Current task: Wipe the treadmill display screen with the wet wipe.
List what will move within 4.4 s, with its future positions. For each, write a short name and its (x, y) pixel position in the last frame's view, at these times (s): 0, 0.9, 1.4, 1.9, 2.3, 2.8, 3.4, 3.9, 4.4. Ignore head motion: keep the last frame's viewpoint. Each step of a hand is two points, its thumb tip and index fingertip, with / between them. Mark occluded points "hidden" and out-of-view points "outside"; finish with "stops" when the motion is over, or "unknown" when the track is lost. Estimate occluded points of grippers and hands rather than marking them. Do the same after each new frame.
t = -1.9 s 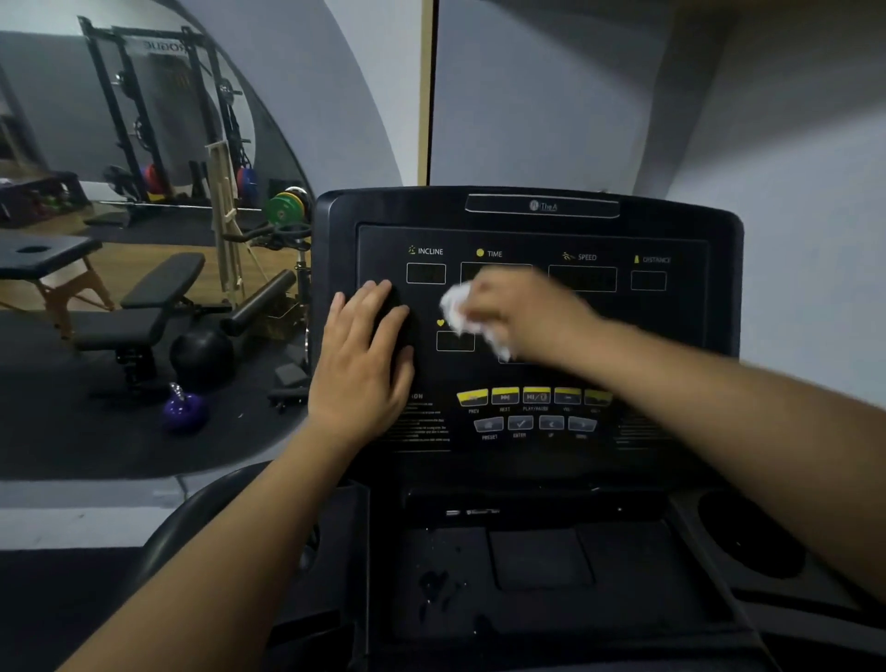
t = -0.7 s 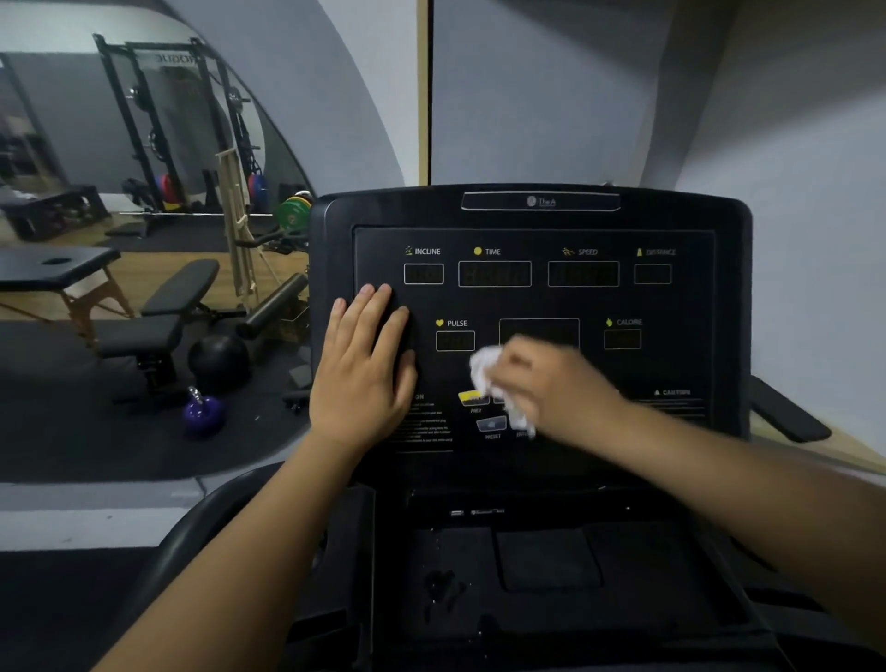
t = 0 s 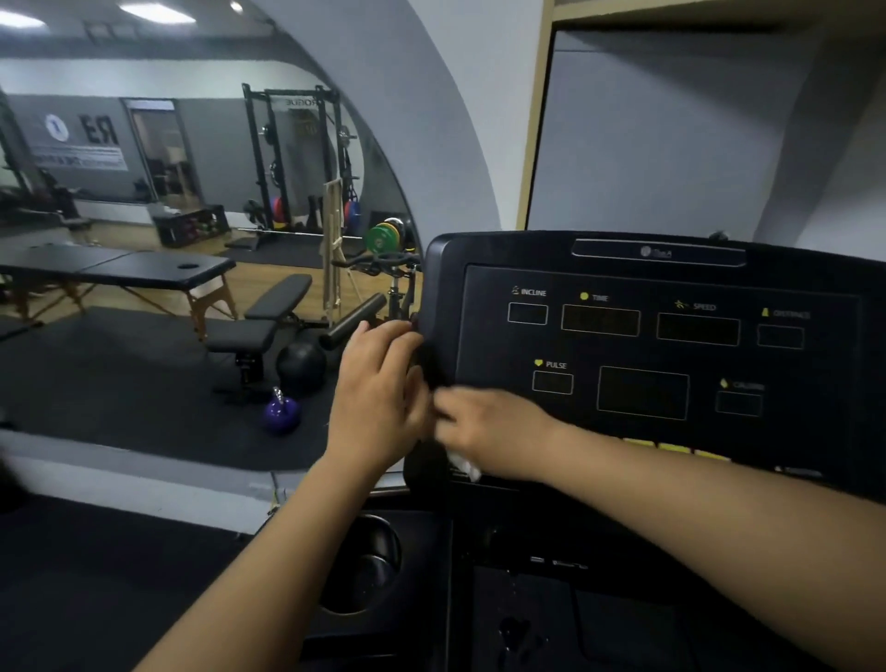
white wet wipe: (464, 466) (418, 398) (497, 469) (692, 378) (839, 310) (717, 474) (687, 539) (541, 514) (690, 425)
left hand: (410, 372)/(412, 343) (379, 392)/(391, 360) (454, 367)/(463, 309) (580, 351)/(588, 299) stops
right hand: (454, 446)/(448, 432) (423, 378)/(431, 368) (504, 457)/(506, 446) (700, 410)/(685, 378) (826, 329)/(808, 311) (733, 472)/(714, 455) (714, 546)/(690, 540) (572, 513)/(549, 511) (699, 436)/(691, 437)

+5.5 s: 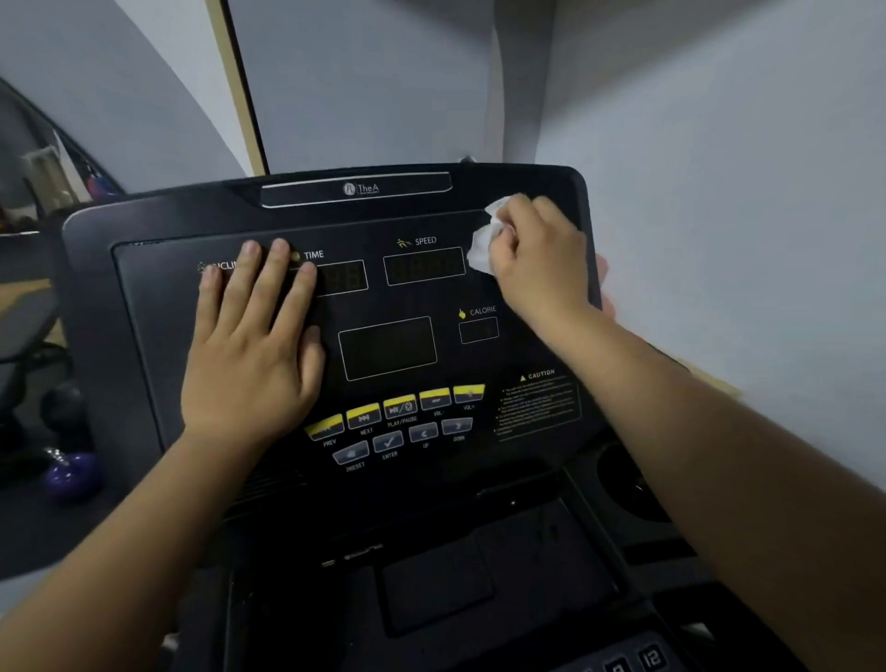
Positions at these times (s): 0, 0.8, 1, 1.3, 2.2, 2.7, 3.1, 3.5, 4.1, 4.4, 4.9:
white wet wipe: (485, 240) (470, 282) (522, 303) (512, 169) (535, 265) (538, 291) (563, 204) (601, 300) (570, 359) (571, 285) (560, 365)
left hand: (308, 323)/(297, 260) (308, 324)/(296, 260) (309, 324)/(296, 260) (310, 326)/(297, 261) (307, 326)/(296, 263) (306, 327)/(296, 263) (308, 328)/(298, 264) (305, 326)/(297, 264) (299, 331)/(293, 262) (290, 332)/(280, 265) (296, 327)/(289, 262)
right hand: (507, 238)/(503, 232) (485, 296)/(481, 291) (543, 298)/(535, 289) (530, 164)/(533, 150) (543, 266)/(548, 225) (553, 288)/(551, 257) (578, 191)/(574, 185) (603, 297)/(597, 302) (577, 382)/(571, 353) (567, 311)/(583, 270) (580, 385)/(574, 368)

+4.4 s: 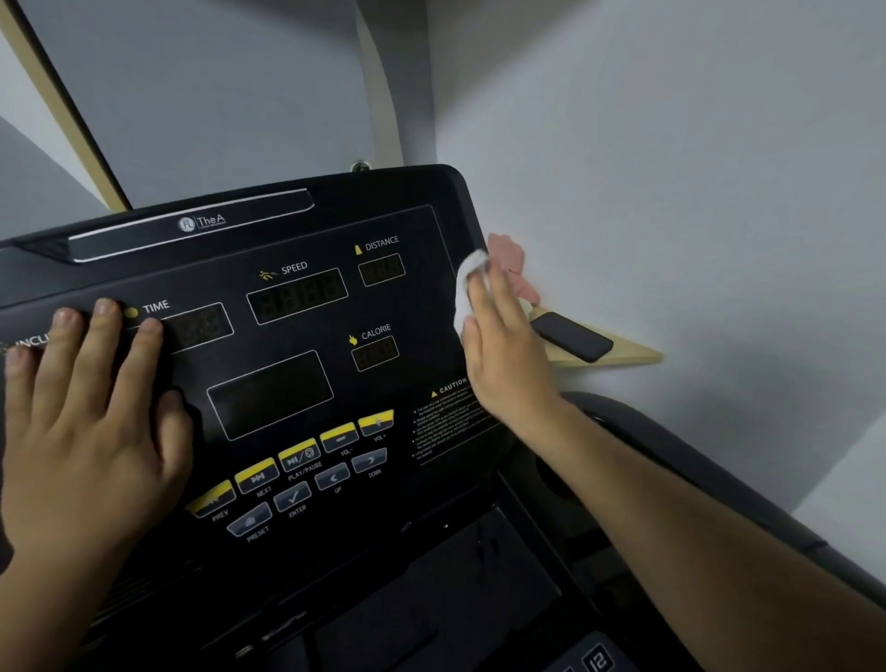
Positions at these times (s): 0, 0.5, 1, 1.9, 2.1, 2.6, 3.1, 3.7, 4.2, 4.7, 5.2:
white wet wipe: (468, 287) (472, 371) (491, 455) (450, 439) (354, 502) (391, 490) (403, 503) (321, 554) (371, 528) (250, 596) outside
left hand: (160, 394)/(132, 320) (163, 388)/(138, 316) (164, 387)/(134, 318) (163, 391)/(139, 323) (157, 390)/(135, 322) (164, 391)/(138, 320) (159, 395)/(134, 333) (258, 602)/(263, 581) (234, 660)/(236, 609) (207, 660)/(206, 623) outside
right hand: (468, 314)/(477, 269) (495, 388)/(487, 372) (501, 455)/(501, 472) (473, 432)/(458, 445) (373, 502)/(361, 517) (393, 507)/(394, 513) (411, 489)/(424, 504) (341, 542)/(350, 551) (334, 564)/(364, 535) (260, 613)/(269, 591) (142, 668)/(129, 665)

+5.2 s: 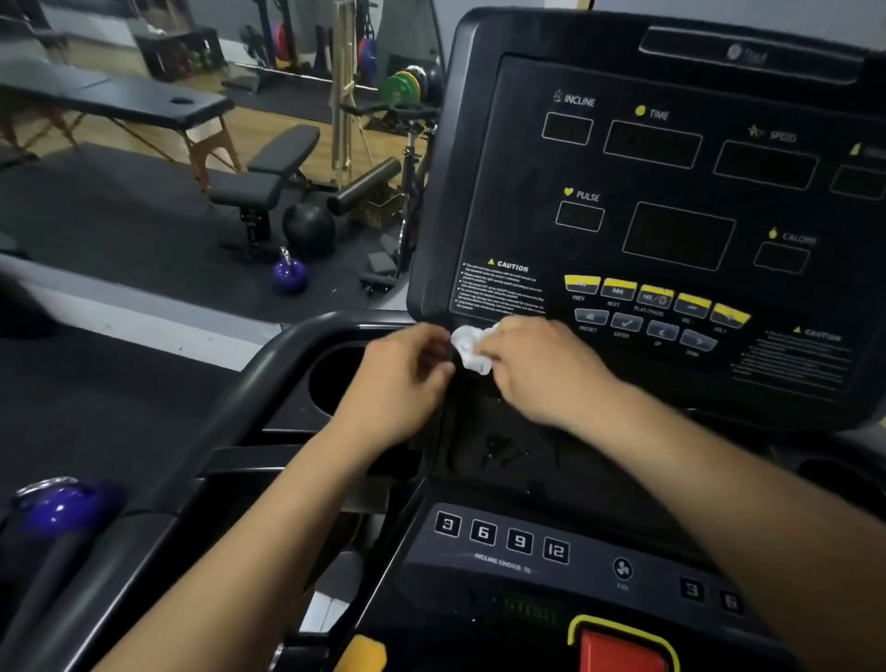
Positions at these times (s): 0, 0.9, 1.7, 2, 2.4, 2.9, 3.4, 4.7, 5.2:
white wet wipe: (471, 346) (436, 333) (462, 165) (445, 279) (488, 282) (475, 206) (441, 271) (457, 436) (514, 413)
left hand: (443, 361)/(448, 336) (399, 372)/(403, 351) (425, 363)/(430, 355) (491, 378)/(496, 348) (516, 367)/(514, 355) (448, 365)/(455, 360) (412, 355)/(418, 349) (457, 362)/(464, 365) (458, 392)/(454, 385)
right hand: (492, 350)/(476, 344) (452, 345)/(444, 348) (486, 200)/(467, 193) (468, 288)/(448, 289) (507, 288)/(484, 285) (498, 226)/(468, 209) (468, 304)/(448, 305) (467, 437)/(440, 437) (519, 432)/(511, 452)

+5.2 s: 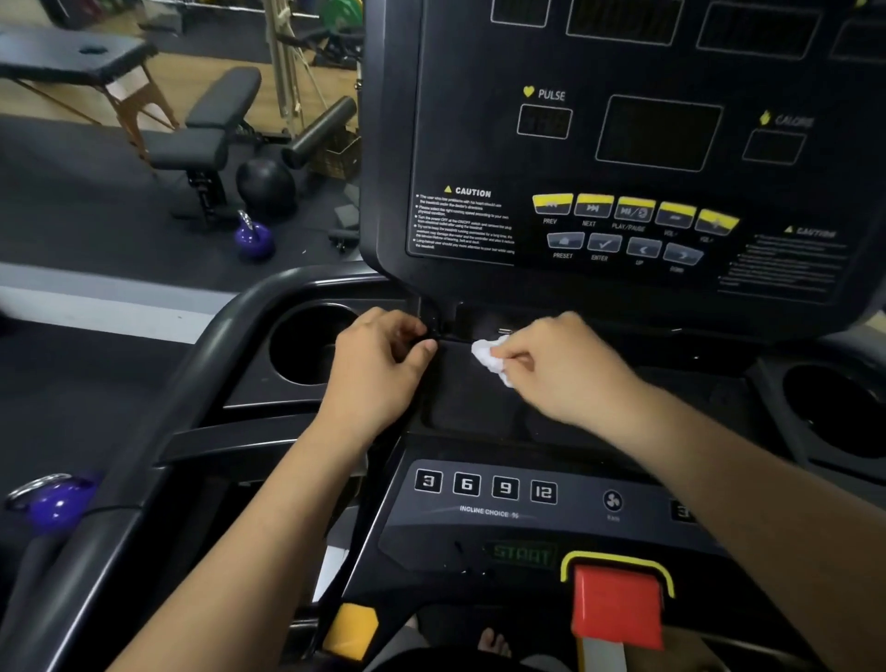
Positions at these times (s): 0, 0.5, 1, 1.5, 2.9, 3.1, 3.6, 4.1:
white wet wipe: (490, 356) (442, 407) (433, 414) hidden (681, 437) (705, 382) (705, 399) (753, 367)
left hand: (429, 341)/(424, 335) (427, 339)/(426, 334) (430, 350)/(435, 344) (490, 333)/(505, 332) (484, 370)/(490, 371) (484, 371)/(491, 372) (482, 370)/(489, 369) (500, 361)/(488, 365)
right hand: (497, 375)/(490, 398) (429, 415)/(452, 422) (435, 413)/(449, 419) (446, 411)/(453, 414) (725, 446)/(694, 446) (745, 392)/(714, 386) (761, 430)/(737, 430) (776, 368)/(746, 365)

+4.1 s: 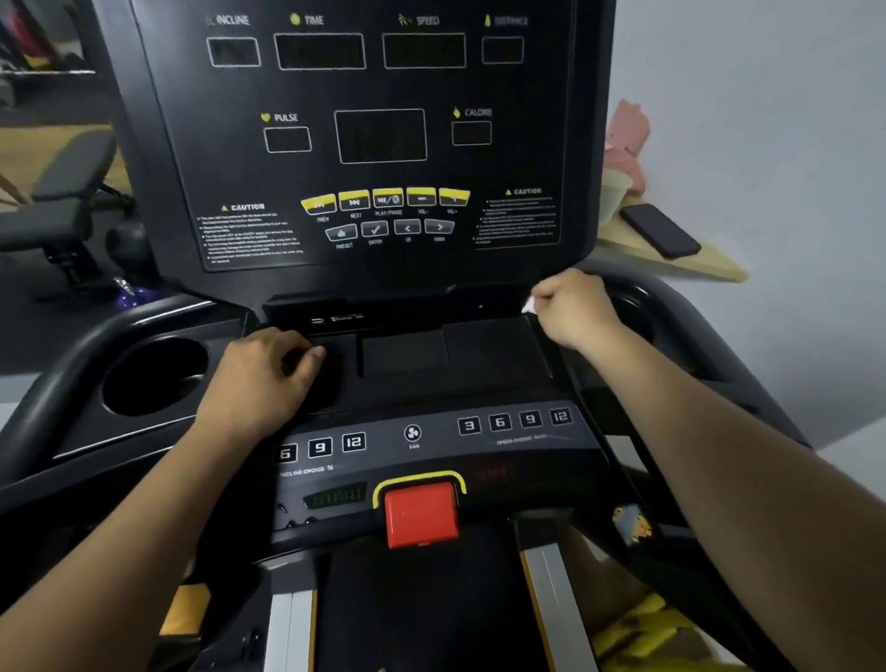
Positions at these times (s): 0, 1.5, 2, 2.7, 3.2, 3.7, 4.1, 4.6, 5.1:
white wet wipe: (530, 305) (539, 369) (449, 378) (392, 400) (323, 415) (214, 350) (207, 357) (195, 410) (152, 508)
left hand: (316, 347)/(309, 354) (326, 342)/(310, 356) (324, 351)/(314, 358) (268, 318)/(277, 336) (161, 326)/(220, 329) (126, 337)/(164, 336) (123, 335)/(169, 339) (142, 324)/(175, 340) (152, 335)/(176, 349)
right hand: (543, 301)/(527, 305) (541, 418)/(527, 400) (445, 414)/(432, 389) (382, 387)/(383, 405) (311, 428)/(308, 415) (197, 382)/(219, 366) (179, 402)/(210, 358) (192, 438)/(201, 422) (126, 583)/(169, 542)

